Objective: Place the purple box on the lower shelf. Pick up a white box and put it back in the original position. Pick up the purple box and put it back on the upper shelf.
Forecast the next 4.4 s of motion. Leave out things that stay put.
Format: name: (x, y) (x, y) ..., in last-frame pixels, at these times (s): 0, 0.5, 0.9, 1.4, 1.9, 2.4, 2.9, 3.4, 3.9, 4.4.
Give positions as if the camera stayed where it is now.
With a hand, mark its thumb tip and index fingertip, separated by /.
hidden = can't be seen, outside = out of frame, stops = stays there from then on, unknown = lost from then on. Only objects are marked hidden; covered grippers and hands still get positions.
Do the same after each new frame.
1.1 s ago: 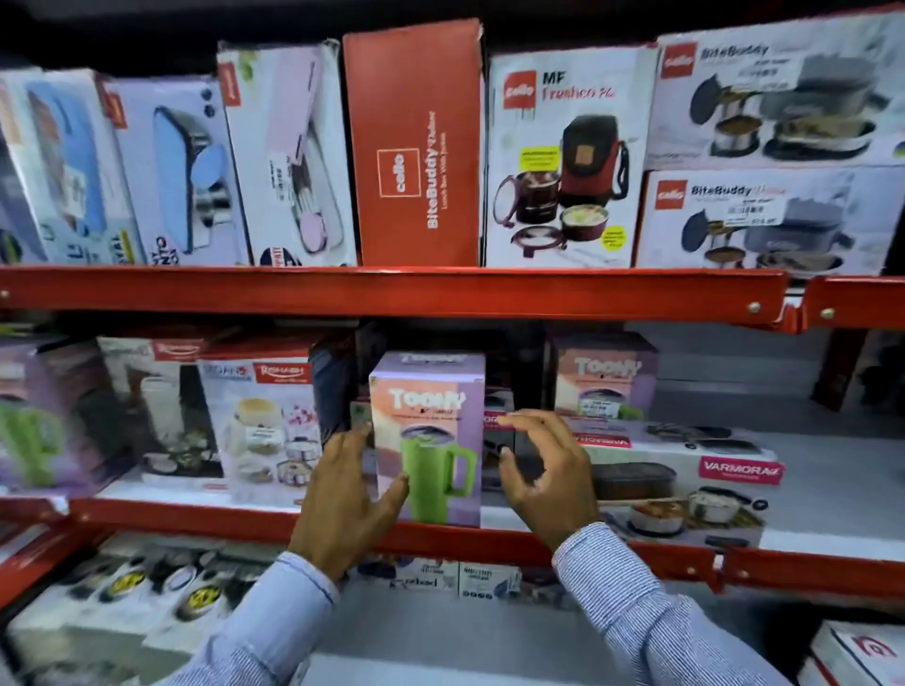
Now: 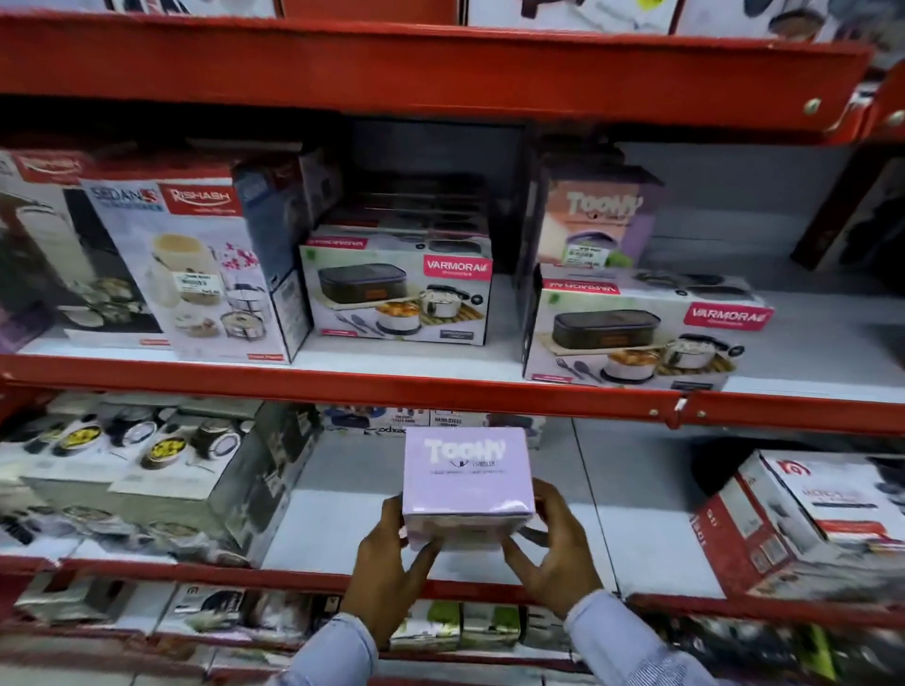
purple Toony tumbler box: (468, 485) (473, 491) (473, 491) (473, 491) (473, 491) (473, 491) (473, 491) (479, 501) (653, 372) (652, 284)
white Varmora lunchbox carton: (639, 330) (639, 330) (639, 330) (592, 283) (395, 317) (388, 318) stops
left hand: (443, 541)/(422, 501) (383, 525)/(402, 482) (551, 361)/(520, 316) (484, 316)/(452, 270) (314, 346)/(285, 324) (310, 345)/(283, 323) (366, 482)/(349, 441) (460, 542)/(430, 483) (590, 449)/(527, 355) (625, 310)/(573, 253)
right hand: (500, 533)/(511, 481) (545, 519)/(541, 479) (723, 359)/(769, 334) (683, 325)/(706, 297) (482, 350)/(495, 319) (479, 351)/(491, 322) (568, 462)/(565, 441) (507, 545)/(511, 490) (664, 452)/(685, 395) (662, 318)/(674, 277)

